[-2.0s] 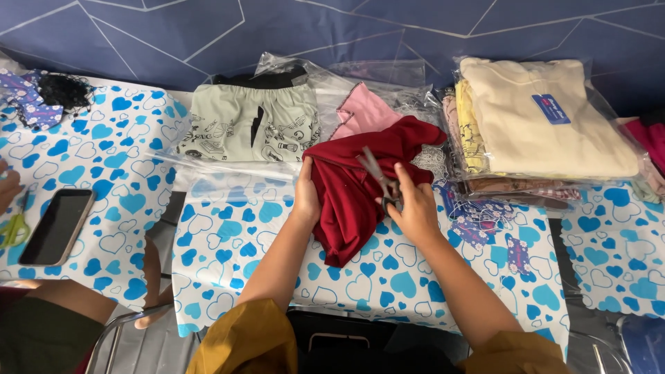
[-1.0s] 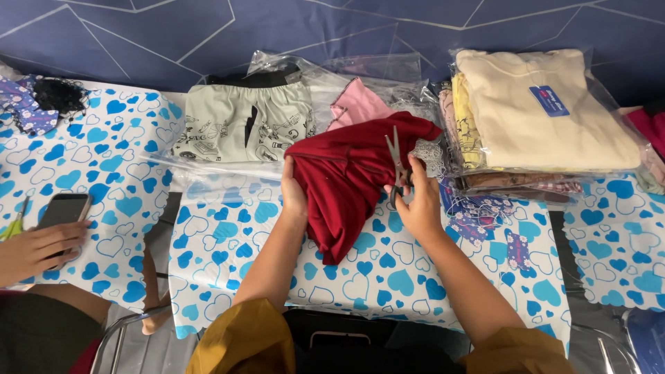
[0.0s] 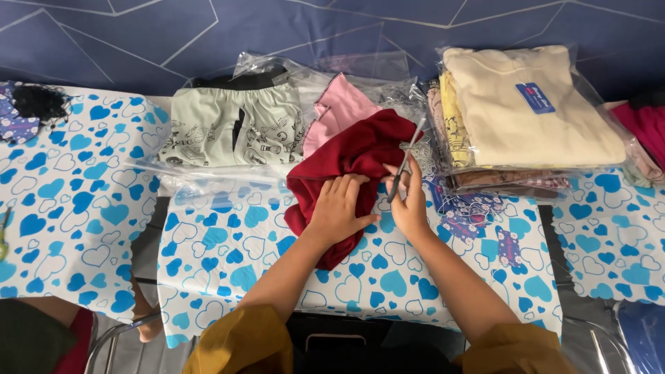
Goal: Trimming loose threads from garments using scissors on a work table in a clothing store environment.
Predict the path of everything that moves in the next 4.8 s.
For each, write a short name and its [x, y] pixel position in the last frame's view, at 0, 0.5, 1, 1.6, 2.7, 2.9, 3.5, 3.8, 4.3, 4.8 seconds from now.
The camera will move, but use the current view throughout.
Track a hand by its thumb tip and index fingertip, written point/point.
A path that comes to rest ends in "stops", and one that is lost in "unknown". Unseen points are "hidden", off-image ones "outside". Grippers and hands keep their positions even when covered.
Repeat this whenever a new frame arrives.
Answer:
dark red shorts with black waistband and pink pocket: [343, 168] [342, 168] [345, 168] [348, 172] [337, 191] [344, 193] [348, 203] [347, 201] [341, 203] [344, 207]
black-handled scissors: [403, 165] [401, 172] [402, 173] [400, 185] [402, 196] [412, 183] [398, 180] [402, 179] [418, 187] [410, 177]
left hand: [378, 218]/[368, 178] [355, 192]/[354, 188] [375, 217]/[362, 181] [334, 191]/[345, 189] [316, 170]/[326, 166] [320, 174]/[329, 166] [338, 196]/[346, 177] [330, 184]/[334, 152] [311, 178]/[322, 169] [348, 192]/[345, 182]
right hand: [389, 181]/[409, 153] [386, 187]/[398, 167] [380, 194]/[388, 179] [389, 191]/[402, 167] [367, 203]/[387, 177] [374, 190]/[395, 169] [363, 206]/[386, 173] [366, 206]/[389, 180] [375, 194]/[398, 170] [386, 183]/[405, 169]

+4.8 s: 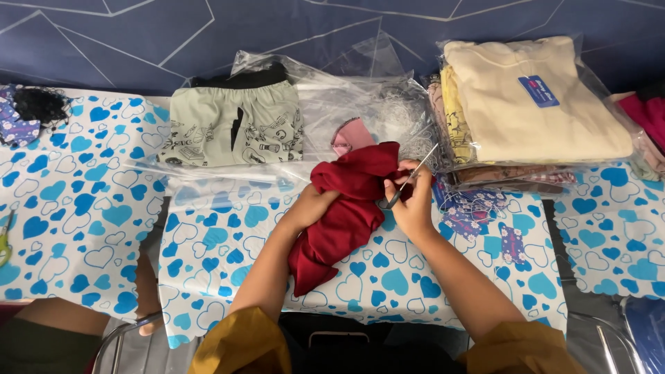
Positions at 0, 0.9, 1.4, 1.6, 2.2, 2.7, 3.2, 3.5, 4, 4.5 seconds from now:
dark red shorts with black waistband and pink pocket: [345, 206] [328, 209] [329, 208] [326, 210] [326, 198] [318, 186] [322, 193] [302, 184] [288, 91] [305, 98]
black-handled scissors: [409, 178] [378, 179] [380, 184] [370, 193] [408, 170] [414, 200] [422, 241] stops
left hand: [349, 191]/[345, 180] [306, 144]/[327, 152] [319, 155]/[330, 162] [316, 140]/[325, 152] [317, 149]/[289, 145] [362, 236]/[338, 194] [301, 178]/[306, 166] [288, 146]/[288, 126] outside outside
right hand: [387, 181]/[407, 167] [384, 199]/[383, 165] [384, 197]/[379, 160] [378, 204]/[369, 169] [395, 187]/[404, 164] [390, 205]/[387, 199] [358, 173]/[357, 132] [318, 194]/[316, 150] unknown

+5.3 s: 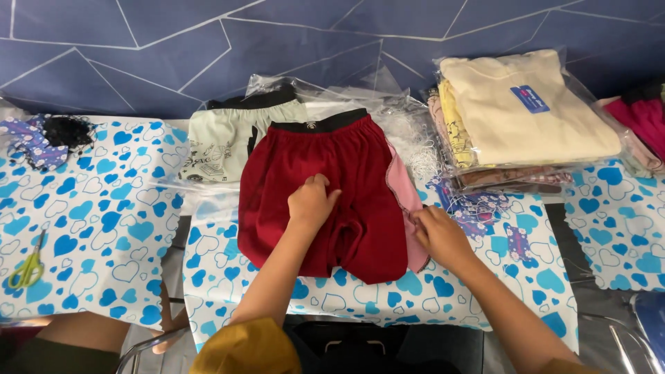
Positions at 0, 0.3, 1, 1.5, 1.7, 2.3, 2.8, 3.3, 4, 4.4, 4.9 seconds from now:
dark red shorts with black waistband and pink pocket: [324, 199] [325, 196] [331, 197] [337, 191] [337, 191] [340, 185] [338, 189] [335, 194] stops
black-handled scissors: [419, 213] [432, 210] [448, 236] [400, 188] [374, 170] [366, 169] [368, 174] [361, 183] stops
left hand: [338, 193]/[324, 184] [301, 177]/[307, 178] [325, 169]/[335, 169] [336, 157]/[344, 156] [339, 160]/[347, 159] [359, 195]/[349, 174] [338, 166]/[339, 153] [328, 160]/[333, 154] [324, 162]/[328, 159] [314, 155]/[333, 158] [321, 159]/[340, 165]
right hand: [417, 230]/[414, 222] [439, 237]/[436, 220] [446, 255]/[453, 238] [396, 209]/[402, 190] [377, 192]/[378, 172] [370, 195]/[369, 176] [371, 195]/[371, 169] [371, 202]/[369, 175] stops

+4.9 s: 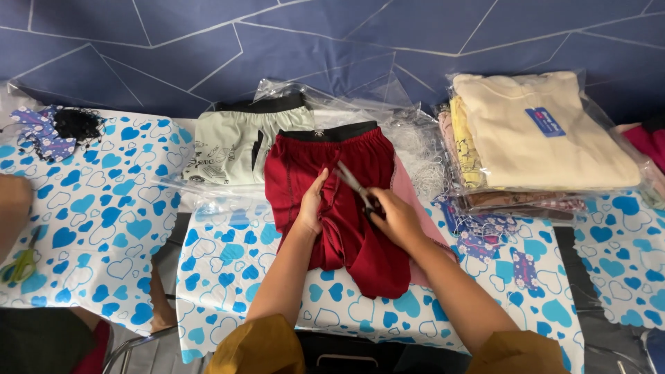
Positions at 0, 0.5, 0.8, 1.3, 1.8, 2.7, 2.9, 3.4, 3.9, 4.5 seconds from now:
left hand: [323, 169]/[343, 176] [339, 178]/[343, 175] [335, 185]/[338, 173] [334, 188]/[337, 173] [334, 187]/[335, 171] [332, 173]/[331, 156] [333, 173]/[333, 156] [333, 173]/[334, 155] [331, 174]/[333, 158] [333, 173]/[334, 164]

